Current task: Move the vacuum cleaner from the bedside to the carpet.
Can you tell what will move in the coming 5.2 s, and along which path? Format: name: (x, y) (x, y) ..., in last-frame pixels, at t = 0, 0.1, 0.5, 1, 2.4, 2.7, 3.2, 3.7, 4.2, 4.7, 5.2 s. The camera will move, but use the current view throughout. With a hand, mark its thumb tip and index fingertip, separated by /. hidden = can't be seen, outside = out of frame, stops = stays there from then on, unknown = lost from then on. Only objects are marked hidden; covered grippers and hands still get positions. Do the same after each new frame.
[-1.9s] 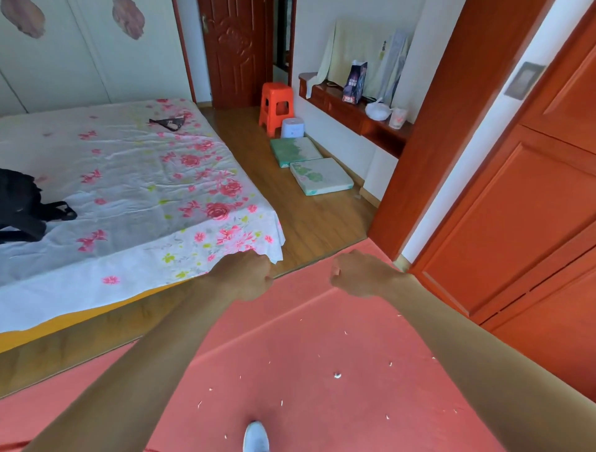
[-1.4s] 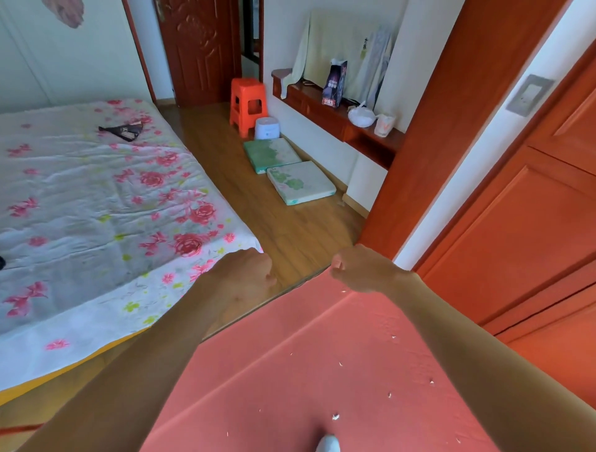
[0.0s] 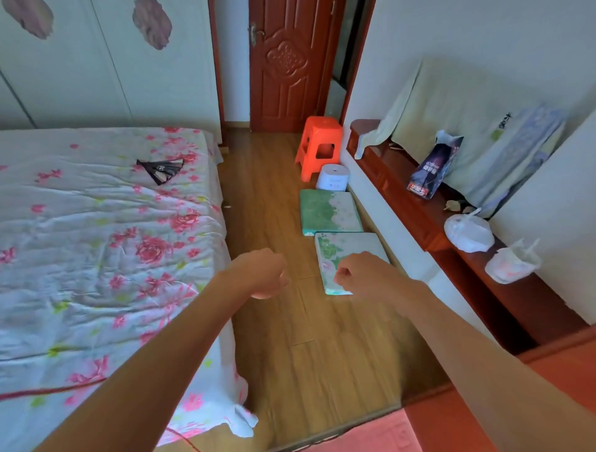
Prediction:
left hand: (289, 275)/(277, 279) (285, 252)/(273, 257) (279, 195)/(268, 201) (273, 135)/(263, 141) (235, 62)/(231, 67) (230, 60)/(226, 65) (215, 45)/(212, 49) (198, 41)/(195, 45) (185, 48)/(185, 53) (140, 43)/(141, 49) (98, 47)/(100, 54)
right hand: (338, 273)/(348, 286) (335, 251)/(346, 262) (318, 191)/(330, 195) (297, 130)/(308, 136) (252, 62)/(257, 68) (244, 58)/(249, 63) (225, 43)/(228, 48) (205, 39)/(207, 44) (186, 43)/(190, 45) (143, 40)/(148, 39) (100, 46)/(105, 45)

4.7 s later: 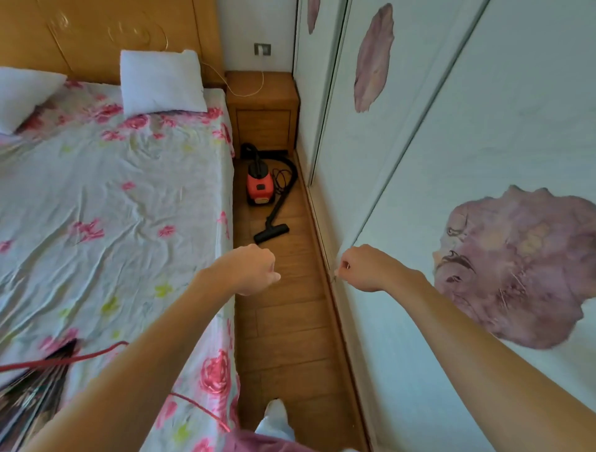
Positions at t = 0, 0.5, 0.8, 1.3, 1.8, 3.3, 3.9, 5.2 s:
black power cord with plug: (280, 179) (280, 179) (280, 179) (280, 179) (280, 179) (280, 179) (278, 179) (272, 162)
left hand: (280, 272)/(267, 279) (258, 187)/(249, 197) (255, 142)/(248, 152) (232, 109)/(227, 117) (240, 92)/(235, 98) (273, 174)/(273, 173) (277, 177)/(279, 176) (276, 156)/(274, 162)
right hand: (342, 268)/(354, 281) (298, 185)/(306, 190) (290, 143)/(298, 139) (263, 108)/(270, 112) (275, 95)/(279, 92) (269, 172)/(273, 178) (271, 181)/(285, 178) (270, 166)/(271, 169)

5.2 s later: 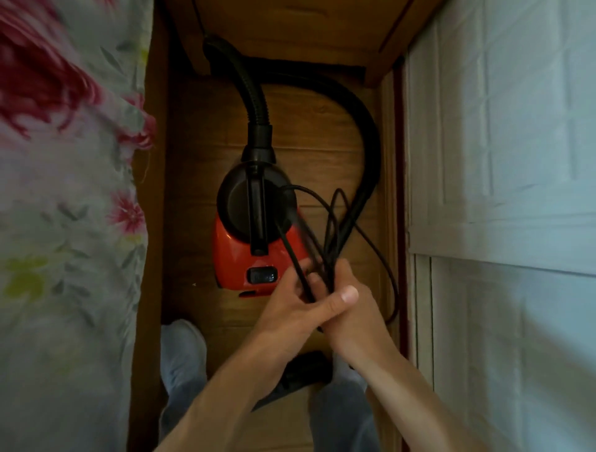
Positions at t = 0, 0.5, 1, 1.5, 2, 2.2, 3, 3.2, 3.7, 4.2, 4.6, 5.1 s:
red and black vacuum cleaner: (258, 226) (258, 226) (258, 226) (258, 226) (258, 226) (258, 226) (258, 226) (258, 226) (267, 225) (265, 225) (263, 267) (205, 408)
black power cord with plug: (321, 256) (260, 317) (243, 364) (227, 389) (239, 366) (231, 369) (206, 349) (203, 331) (250, 219) (255, 214) (238, 282) hidden
left hand: (363, 286)/(334, 257) (260, 273)/(258, 286) (255, 307)/(250, 318) (256, 335)/(265, 361) (290, 355)/(242, 401) (278, 366)/(234, 414) (230, 313)/(228, 310) (227, 289)/(223, 301) (273, 205)/(259, 203) (272, 220)/(269, 211) (274, 295)/(265, 277) unknown
right hand: (309, 273)/(313, 278) (374, 272)/(392, 241) (324, 314)/(320, 293) (270, 379)/(249, 360) (253, 330)/(256, 306) (248, 335)/(235, 348) (298, 318)/(280, 319) (325, 331)/(313, 333) (311, 302)/(311, 301) (299, 289)/(307, 280) (321, 320)/(339, 284) unknown

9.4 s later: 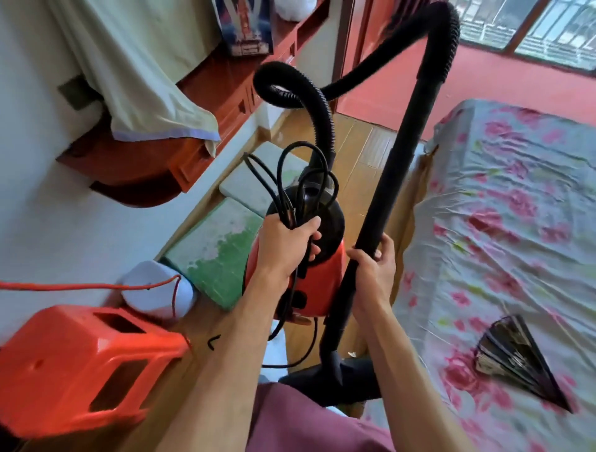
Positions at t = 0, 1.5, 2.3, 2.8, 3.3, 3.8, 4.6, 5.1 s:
red and black vacuum cleaner: (303, 252) (417, 19) outside outside outside outside outside outside
black power cord with plug: (292, 216) outside outside outside outside outside outside outside
left hand: (315, 218)/(317, 227) outside outside outside outside outside outside outside
right hand: (349, 252)/(367, 232) (446, 14)/(460, 5) outside outside outside outside outside outside

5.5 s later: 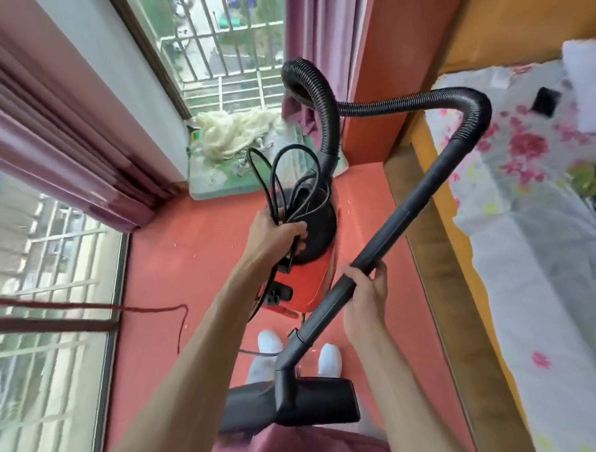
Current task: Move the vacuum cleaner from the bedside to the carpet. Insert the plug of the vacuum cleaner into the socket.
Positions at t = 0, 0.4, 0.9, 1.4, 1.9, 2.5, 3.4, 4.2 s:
red and black vacuum cleaner: (300, 250) (299, 195) (296, 188) (270, 213) (264, 248) (276, 256) (282, 255) (282, 255)
black power cord with plug: (283, 214) (287, 168) (285, 166) (267, 211) (265, 248) (276, 258) (281, 250) (265, 209)
left hand: (301, 228)/(301, 228) (299, 177)/(298, 180) (297, 170)/(297, 170) (271, 201)/(272, 204) (264, 240)/(266, 241) (274, 247)/(278, 251) (278, 236)/(279, 234) (271, 221)/(266, 212)
right hand: (342, 269)/(357, 256) (319, 207)/(334, 202) (306, 203)/(316, 201) (295, 209)/(291, 195) (285, 226)/(277, 220) (281, 227)/(277, 221) (292, 222)/(292, 226) (368, 97)/(356, 98)

